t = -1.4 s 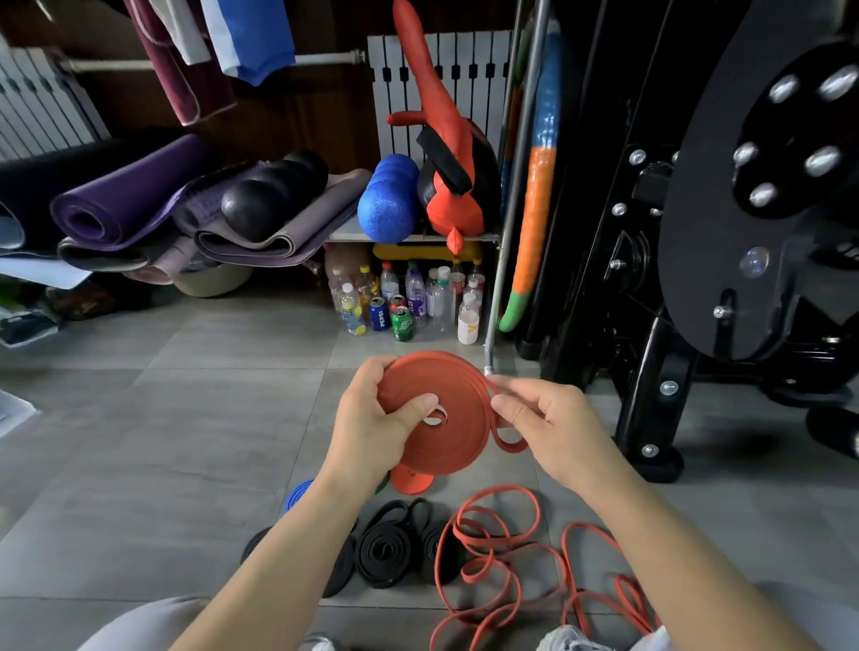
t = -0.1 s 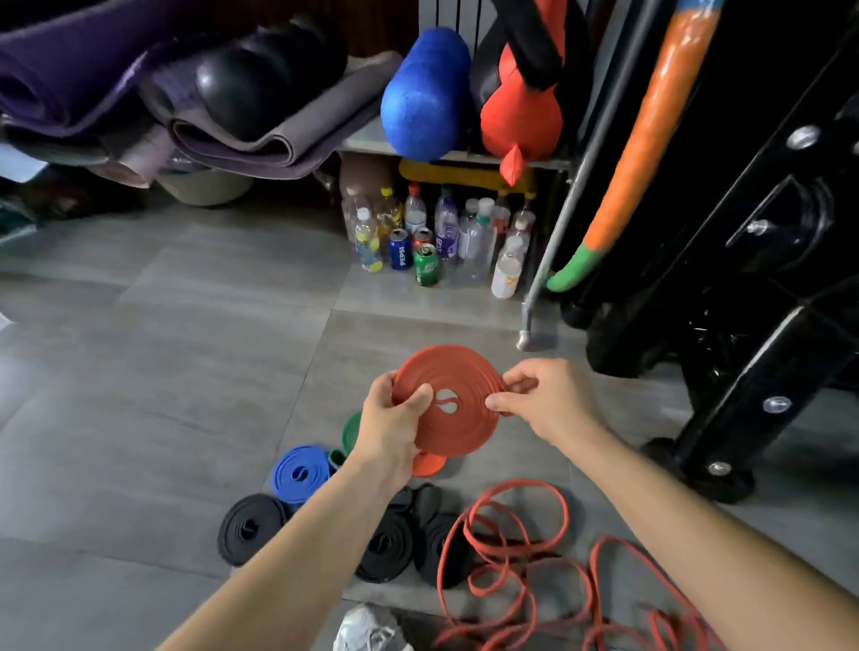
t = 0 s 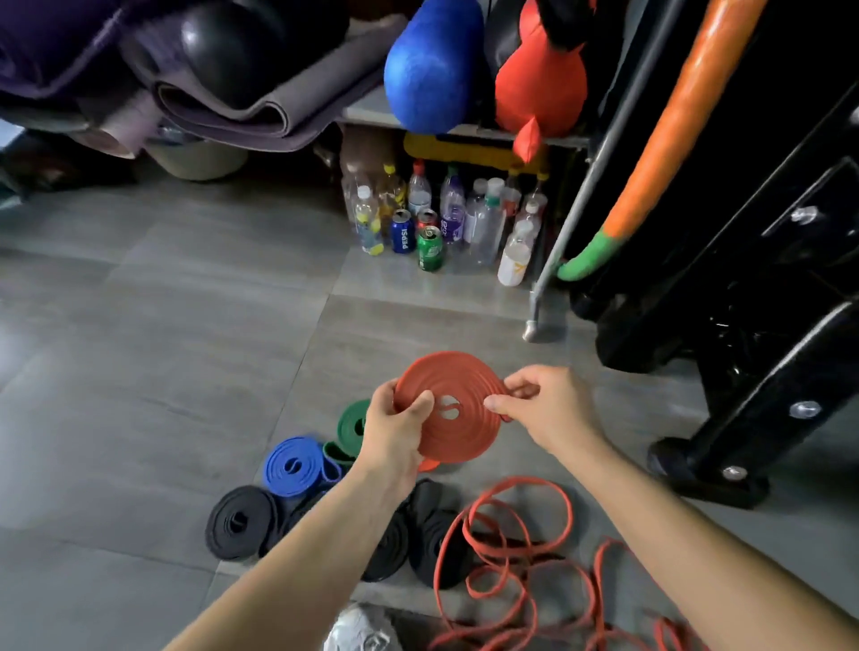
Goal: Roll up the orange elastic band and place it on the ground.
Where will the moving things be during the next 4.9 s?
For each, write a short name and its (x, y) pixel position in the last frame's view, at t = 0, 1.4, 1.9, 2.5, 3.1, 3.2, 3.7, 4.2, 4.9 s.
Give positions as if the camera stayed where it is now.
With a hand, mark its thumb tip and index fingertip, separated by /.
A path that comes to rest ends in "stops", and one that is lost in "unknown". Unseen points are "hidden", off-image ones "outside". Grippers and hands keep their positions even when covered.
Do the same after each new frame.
orange elastic band: (448, 407) (485, 453) (476, 451) stops
orange elastic band: (507, 561) (507, 561) (507, 561) (501, 555) (510, 547) (517, 552) outside hidden hidden
left hand: (429, 394)/(421, 385) (473, 470)/(480, 464) (470, 475)/(456, 458) (475, 520)/(470, 513) (493, 517)/(503, 510) (506, 516)/(507, 519) (802, 547)/outside unknown
right hand: (481, 404)/(498, 396) (506, 447)/(513, 447) (499, 446)/(501, 440) (499, 492)/(505, 483) (531, 518)/(526, 510) (549, 522)/(541, 510) (701, 588)/(700, 575) outside outside

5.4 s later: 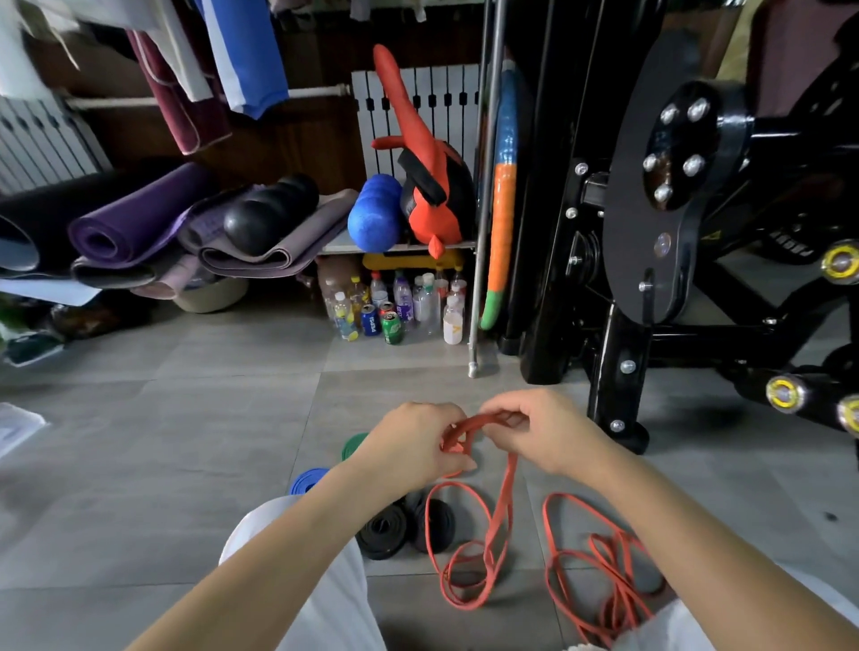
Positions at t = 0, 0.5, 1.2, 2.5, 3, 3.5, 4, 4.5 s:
orange elastic band: (490, 450) (506, 445) (496, 437) (500, 393) (501, 385) (499, 418) (507, 378) (504, 402)
left hand: (474, 456)/(466, 438) (480, 424)/(477, 417) (483, 427)/(485, 413) (491, 385)/(502, 373) (486, 376)/(495, 367) (497, 412)/(499, 396) (491, 370)/(506, 364) (499, 392)/(506, 384)
right hand: (482, 428)/(472, 426) (492, 422)/(487, 414) (484, 428)/(482, 425) (501, 397)/(489, 381) (501, 394)/(501, 379) (498, 422)/(488, 419) (507, 389)/(504, 377) (503, 406)/(498, 395)

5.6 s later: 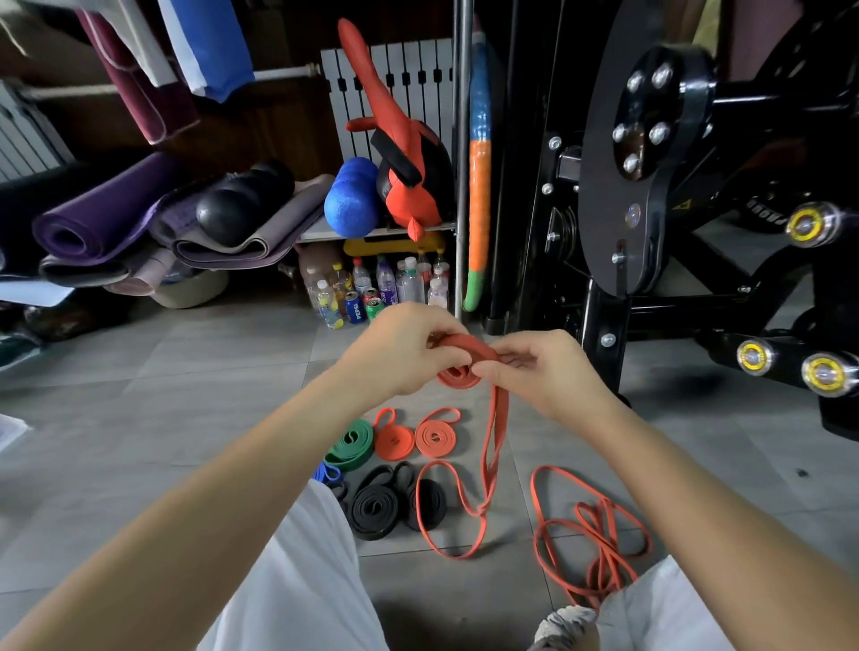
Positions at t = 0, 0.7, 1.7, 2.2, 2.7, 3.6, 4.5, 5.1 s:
orange elastic band: (464, 362) (453, 363) (365, 172) (385, 288) (406, 336) (427, 376) (453, 460) (441, 465)
left hand: (465, 350)/(470, 342) (451, 372)/(461, 332) (352, 159)/(350, 134) (381, 290)/(390, 268) (408, 336)/(417, 313) (430, 367)/(434, 357) (446, 455)/(451, 434) (423, 469)/(436, 453)
right hand: (476, 370)/(470, 357) (453, 371)/(444, 363) (436, 279)/(437, 278) (435, 342)/(442, 319) (429, 344)/(423, 333) (432, 380)/(426, 363) (453, 459)/(448, 444) (458, 471)/(450, 455)

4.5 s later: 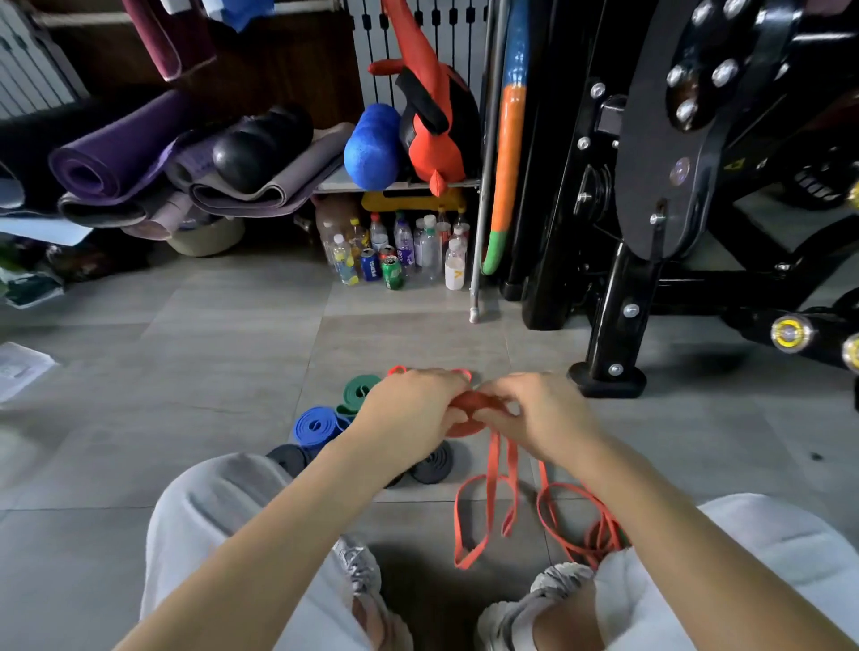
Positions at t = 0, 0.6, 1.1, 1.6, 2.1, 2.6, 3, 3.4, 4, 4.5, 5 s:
orange elastic band: (470, 412) (457, 415) (452, 439) (443, 434) (443, 417) (439, 402) (437, 385) (442, 402) (443, 371) (460, 386) (452, 404)
left hand: (463, 406)/(469, 386) (439, 418)/(452, 403) (441, 425)/(449, 409) (421, 436)/(419, 416) (444, 416)/(457, 397) (430, 398)/(443, 377) (414, 374)/(433, 360) (427, 390)/(423, 353) (439, 361)/(443, 346) (457, 375)/(461, 330) (449, 390)/(455, 380)
right hand: (470, 411)/(465, 395) (474, 422)/(468, 405) (466, 448)/(462, 432) (470, 443)/(464, 437) (470, 433)/(464, 410) (465, 413)/(458, 383) (471, 408)/(468, 386) (465, 407)/(459, 392) (466, 387)/(466, 371) (469, 392)/(466, 379) (469, 410)/(469, 392)

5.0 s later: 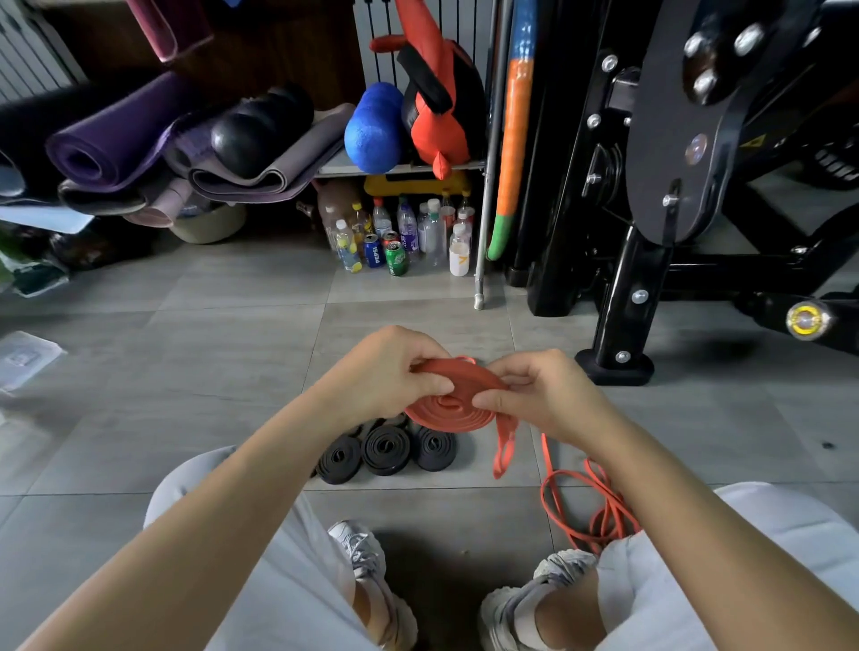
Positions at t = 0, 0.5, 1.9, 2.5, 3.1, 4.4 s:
orange elastic band: (452, 396) (447, 378) (459, 398) (431, 382) (344, 337) (434, 392)
left hand: (450, 382)/(456, 371) (429, 369)/(430, 356) (457, 371)/(455, 367) (427, 361)/(435, 358) (333, 317)/(339, 304) (436, 379)/(439, 357)
right hand: (470, 402)/(470, 384) (477, 385)/(476, 369) (460, 386)/(457, 367) (497, 410)/(493, 406) (546, 387)/(534, 388) (462, 397)/(458, 379)

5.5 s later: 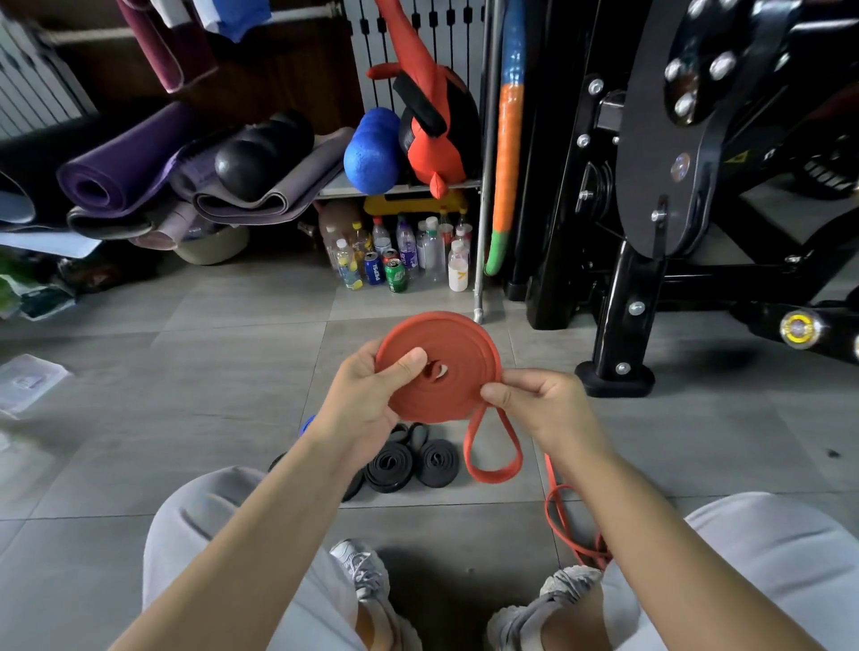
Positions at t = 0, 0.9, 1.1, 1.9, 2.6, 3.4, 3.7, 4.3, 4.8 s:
orange elastic band: (438, 368) (441, 396) (440, 380) (436, 373) (456, 381) (473, 393) (484, 428) (493, 407) (491, 403)
left hand: (425, 355)/(427, 341) (446, 368)/(452, 364) (435, 355)/(443, 347) (415, 345)/(423, 337) (438, 335)/(450, 338) (450, 378)/(453, 377) (465, 420)/(469, 415) (489, 409)/(488, 403) (473, 404)/(473, 401)
right hand: (476, 392)/(477, 381) (470, 402)/(470, 385) (484, 383)/(477, 364) (481, 376)/(475, 359) (492, 379)/(492, 361) (494, 396)/(492, 392) (504, 435)/(506, 428) (499, 398)/(499, 396) (496, 395)/(497, 384)

